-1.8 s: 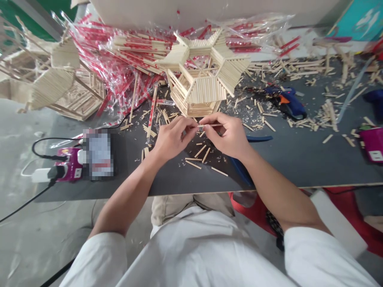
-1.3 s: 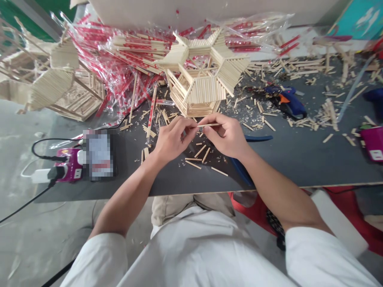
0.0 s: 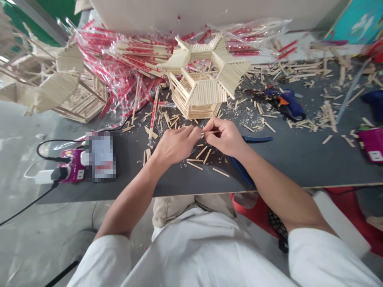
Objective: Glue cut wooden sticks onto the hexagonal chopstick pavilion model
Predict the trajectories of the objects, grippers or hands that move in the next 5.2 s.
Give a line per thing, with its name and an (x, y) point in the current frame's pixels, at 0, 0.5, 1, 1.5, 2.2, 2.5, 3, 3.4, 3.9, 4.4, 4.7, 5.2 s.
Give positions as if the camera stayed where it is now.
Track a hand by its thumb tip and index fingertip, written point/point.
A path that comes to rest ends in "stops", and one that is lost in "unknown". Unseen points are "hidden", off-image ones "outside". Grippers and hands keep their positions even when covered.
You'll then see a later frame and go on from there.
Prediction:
blue-handled cutter: (238, 165) (238, 165) (237, 150) (229, 152) (218, 147) stops
left hand: (196, 136)/(194, 139) (195, 138)/(192, 141) (198, 136)/(196, 139) (198, 134)/(196, 137) (197, 136)/(197, 140) (193, 137)/(196, 137) (187, 138)/(194, 134) stops
right hand: (204, 138)/(208, 136) (213, 132)/(211, 120) (241, 161)/(246, 140) (234, 162)/(230, 158) (220, 159)/(216, 153) (214, 162)/(215, 155) (212, 161)/(212, 154) (213, 161)/(213, 154) (215, 162)/(213, 152) (214, 163)/(213, 154) (214, 162)/(213, 152) (215, 162)/(214, 151)

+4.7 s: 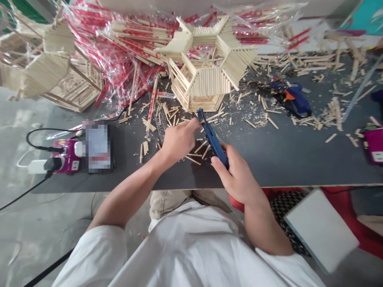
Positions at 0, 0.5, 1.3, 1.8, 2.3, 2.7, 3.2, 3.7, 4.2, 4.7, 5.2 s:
blue-handled cutter: (214, 141) (215, 141) (214, 142) (213, 140) (216, 139) (217, 138) (218, 143) (218, 143) (217, 142) (217, 139) (239, 142)
left hand: (188, 133)/(197, 130) (189, 133)/(197, 130) (189, 131)/(196, 130) (197, 127)/(195, 130) (201, 125)/(198, 133) (201, 122)/(199, 127) (199, 126)/(197, 125) (200, 127)/(199, 126) (201, 128)/(200, 126) (199, 126)/(198, 128) (200, 130)/(196, 140)
right hand: (213, 157)/(212, 147) (214, 157)/(213, 145) (211, 156)/(209, 146) (214, 150)/(210, 153) (215, 149)/(212, 155) (214, 146)/(213, 153) (215, 148)/(217, 154) (216, 148)/(220, 154) (219, 146)/(221, 152) (224, 142)/(223, 152) (240, 148)/(248, 152)

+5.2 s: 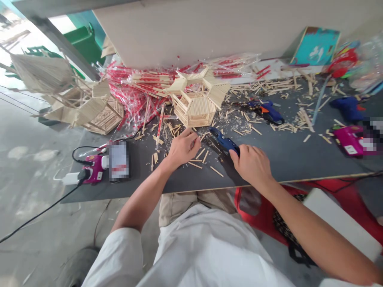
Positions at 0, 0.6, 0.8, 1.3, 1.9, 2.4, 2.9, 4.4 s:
blue glue gun with orange trigger: (268, 111) (268, 111) (268, 111) (268, 111) (268, 111) (268, 111) (268, 111) (263, 105)
left hand: (198, 138)/(196, 146) (202, 144)/(197, 151) (204, 145)/(199, 149) (202, 142)/(196, 145) (202, 143)/(196, 146) (202, 142)/(197, 145) (203, 143)/(197, 146) (202, 94)/(203, 88)
right hand: (232, 151)/(240, 154) (227, 150)/(230, 140) (225, 129)/(217, 125) (210, 116)/(203, 112) (203, 120)/(200, 117) (218, 119)/(211, 112) (213, 116)/(214, 115) (262, 109)/(276, 109)

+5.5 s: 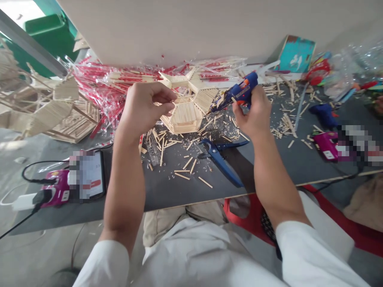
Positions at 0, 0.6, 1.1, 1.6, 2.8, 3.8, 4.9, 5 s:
blue glue gun with orange trigger: (239, 92) (239, 92) (238, 92) (238, 92) (247, 109) (256, 113) stops
thin wooden stick: (178, 100) (177, 95) (177, 95) (182, 96) (190, 105) (190, 132) stops
left hand: (177, 109)/(175, 101) (175, 100)/(175, 91) (181, 98)/(175, 92) (185, 105)/(182, 97) (188, 113)/(190, 107) (183, 132)/(183, 130) (174, 134)/(176, 134) (175, 134)/(176, 134)
right hand: (235, 103)/(238, 91) (238, 102)/(238, 88) (237, 103)/(239, 87) (238, 103)/(240, 86) (245, 113)/(254, 110) (191, 138)/(189, 133) (191, 138)/(191, 137) (191, 139)/(191, 137)

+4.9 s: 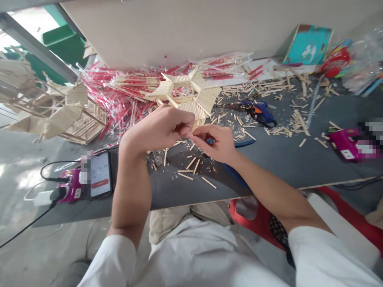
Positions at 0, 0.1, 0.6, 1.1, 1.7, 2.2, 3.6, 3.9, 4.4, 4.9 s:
thin wooden stick: (191, 134) (192, 134) (192, 131) (199, 125) (201, 113) (206, 113) (205, 113) stops
left hand: (176, 135)/(177, 135) (176, 135)/(177, 136) (182, 134)/(187, 133) (199, 128)/(198, 125) (198, 118)/(202, 112) (200, 118)/(203, 113) (200, 116)/(203, 112) (201, 113)/(203, 113) stops
right hand: (193, 139)/(192, 138) (193, 139)/(193, 138) (193, 135)/(194, 132) (201, 126)/(201, 129) (217, 113)/(220, 120) (214, 114)/(214, 115) (209, 119)/(207, 112) (208, 120)/(206, 113) (208, 119)/(204, 115) (208, 120)/(203, 115)

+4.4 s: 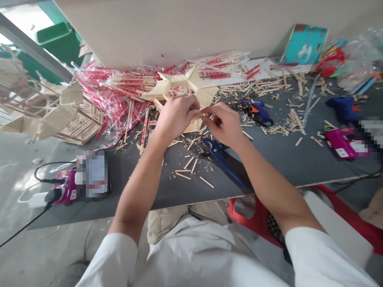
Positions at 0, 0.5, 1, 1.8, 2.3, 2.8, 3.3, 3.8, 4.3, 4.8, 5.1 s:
right hand: (205, 118)/(200, 114) (205, 120)/(200, 115) (204, 121)/(205, 108) (205, 118)/(204, 114) (207, 118)/(204, 114) (211, 116)/(202, 117) (210, 117)/(201, 117) (210, 118)/(200, 118) (209, 118)/(201, 116) (202, 123)/(208, 119) (202, 117)/(208, 123)

